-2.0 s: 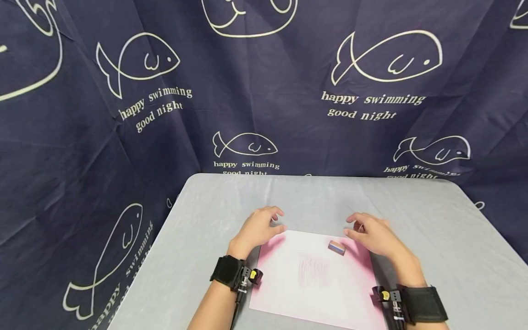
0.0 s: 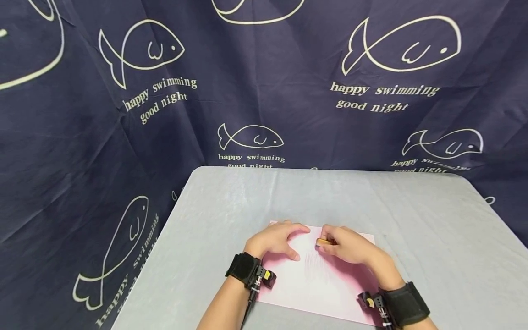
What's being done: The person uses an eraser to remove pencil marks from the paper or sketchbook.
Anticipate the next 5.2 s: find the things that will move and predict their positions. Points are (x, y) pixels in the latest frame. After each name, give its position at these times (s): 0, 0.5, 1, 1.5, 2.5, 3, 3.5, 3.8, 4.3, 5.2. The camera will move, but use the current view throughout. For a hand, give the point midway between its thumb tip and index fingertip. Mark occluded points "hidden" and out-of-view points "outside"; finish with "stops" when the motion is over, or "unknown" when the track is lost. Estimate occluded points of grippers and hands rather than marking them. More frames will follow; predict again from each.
small eraser with orange and blue sleeve: (323, 244) (320, 243) (318, 244) (315, 245) (305, 262) (308, 248) (307, 251) (314, 252) (332, 255) (310, 246)
left hand: (302, 247) (303, 251) (301, 259) unknown
right hand: (320, 249) (319, 249) (318, 248) (312, 248) (302, 268) (303, 255) (303, 256) (310, 257) (330, 261) (306, 252)

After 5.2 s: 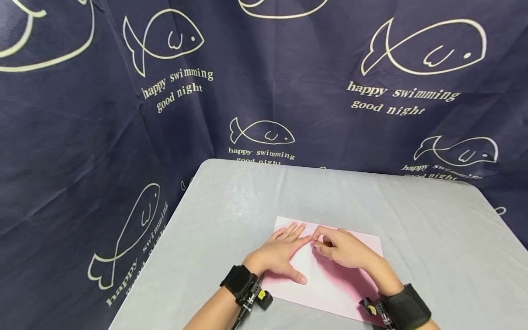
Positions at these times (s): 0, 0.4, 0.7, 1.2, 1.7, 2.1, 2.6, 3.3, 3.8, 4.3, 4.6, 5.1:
small eraser with orange and blue sleeve: (318, 244) (313, 245) (314, 246) (327, 250) (341, 253) (339, 245) (320, 243) (316, 246) (328, 249) (341, 253) (341, 253) (335, 245)
right hand: (314, 249) (308, 253) (309, 253) (323, 256) (337, 258) (336, 250) (322, 249) (316, 254) (331, 257) (344, 260) (342, 260) (335, 252)

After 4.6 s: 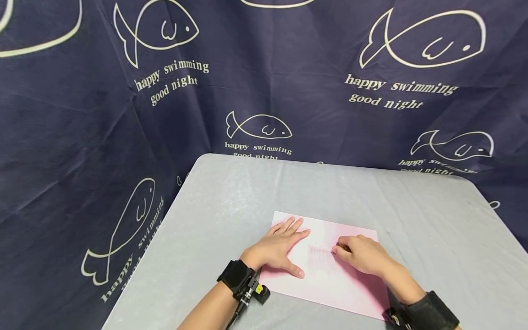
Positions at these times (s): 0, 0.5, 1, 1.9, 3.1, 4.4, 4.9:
small eraser with orange and blue sleeve: (338, 247) (332, 240) (317, 237) (320, 242) (326, 242) (333, 247) (344, 250)
right hand: (339, 255) (332, 247) (317, 242) (321, 250) (328, 250) (338, 255) (349, 258)

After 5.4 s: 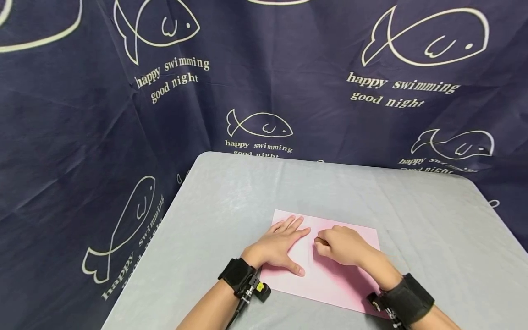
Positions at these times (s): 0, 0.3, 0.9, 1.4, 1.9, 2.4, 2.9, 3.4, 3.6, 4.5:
small eraser with orange and blue sleeve: (319, 241) (307, 241) (314, 246) (339, 254) (347, 257) (330, 246) (320, 242) (315, 246) (314, 246) (328, 253)
right hand: (322, 249) (310, 248) (318, 256) (344, 262) (350, 265) (332, 256) (325, 251) (314, 253) (313, 254) (333, 262)

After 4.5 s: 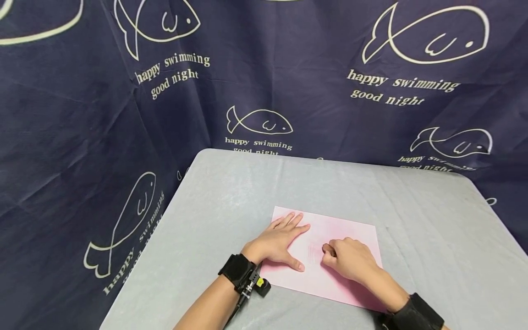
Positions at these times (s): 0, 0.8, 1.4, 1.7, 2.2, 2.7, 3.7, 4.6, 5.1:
small eraser with orange and blue sleeve: (328, 249) (343, 247) (308, 242) (306, 246) (324, 248) (343, 251) (305, 253) (329, 257) (345, 259)
right hand: (332, 259) (346, 256) (309, 251) (307, 254) (325, 257) (345, 259) (306, 261) (332, 266) (347, 268)

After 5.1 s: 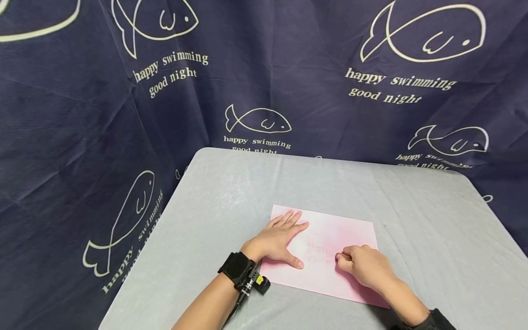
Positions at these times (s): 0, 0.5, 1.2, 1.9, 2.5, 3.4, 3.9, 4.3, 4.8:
small eraser with orange and blue sleeve: (343, 257) (342, 256) (305, 254) (325, 257) (343, 261) (308, 252) (316, 264) (313, 257) (306, 253)
right hand: (346, 265) (346, 264) (303, 262) (327, 265) (345, 269) (307, 261) (315, 274) (312, 267) (306, 261)

